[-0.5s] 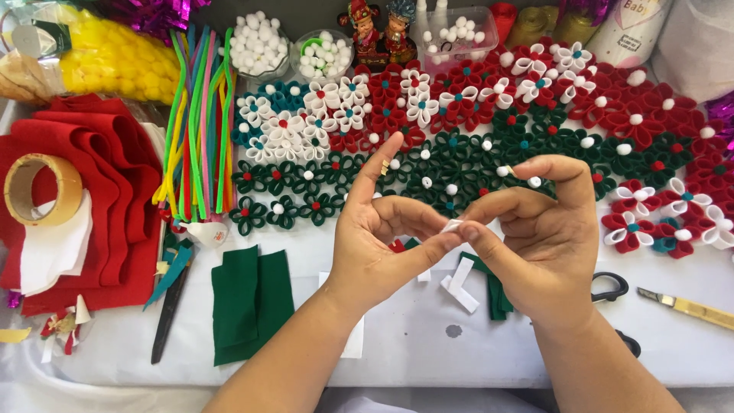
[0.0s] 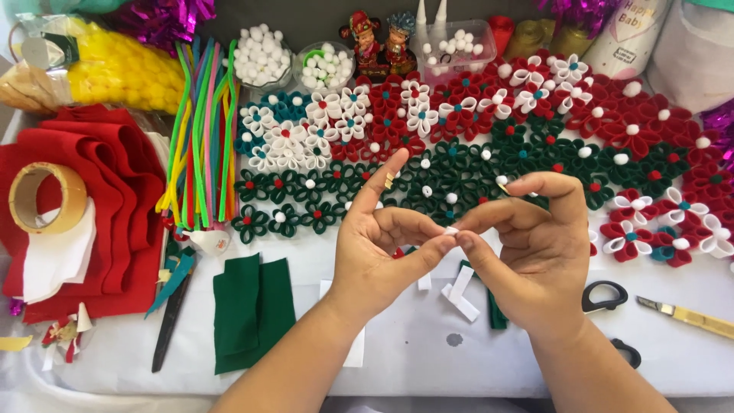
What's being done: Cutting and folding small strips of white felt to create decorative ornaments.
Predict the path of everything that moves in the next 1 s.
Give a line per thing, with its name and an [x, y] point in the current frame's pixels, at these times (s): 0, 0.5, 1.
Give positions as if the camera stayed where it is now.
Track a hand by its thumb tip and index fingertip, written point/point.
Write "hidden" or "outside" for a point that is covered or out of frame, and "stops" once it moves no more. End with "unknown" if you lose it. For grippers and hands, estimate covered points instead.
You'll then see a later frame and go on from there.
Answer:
small white felt strip: [450, 232] [445, 234] [433, 227]
left hand: [450, 242]/[404, 152] [454, 244]/[395, 152] [432, 232]/[410, 164]
right hand: [461, 238]/[512, 196] [464, 235]/[526, 202] [487, 247]/[518, 212]

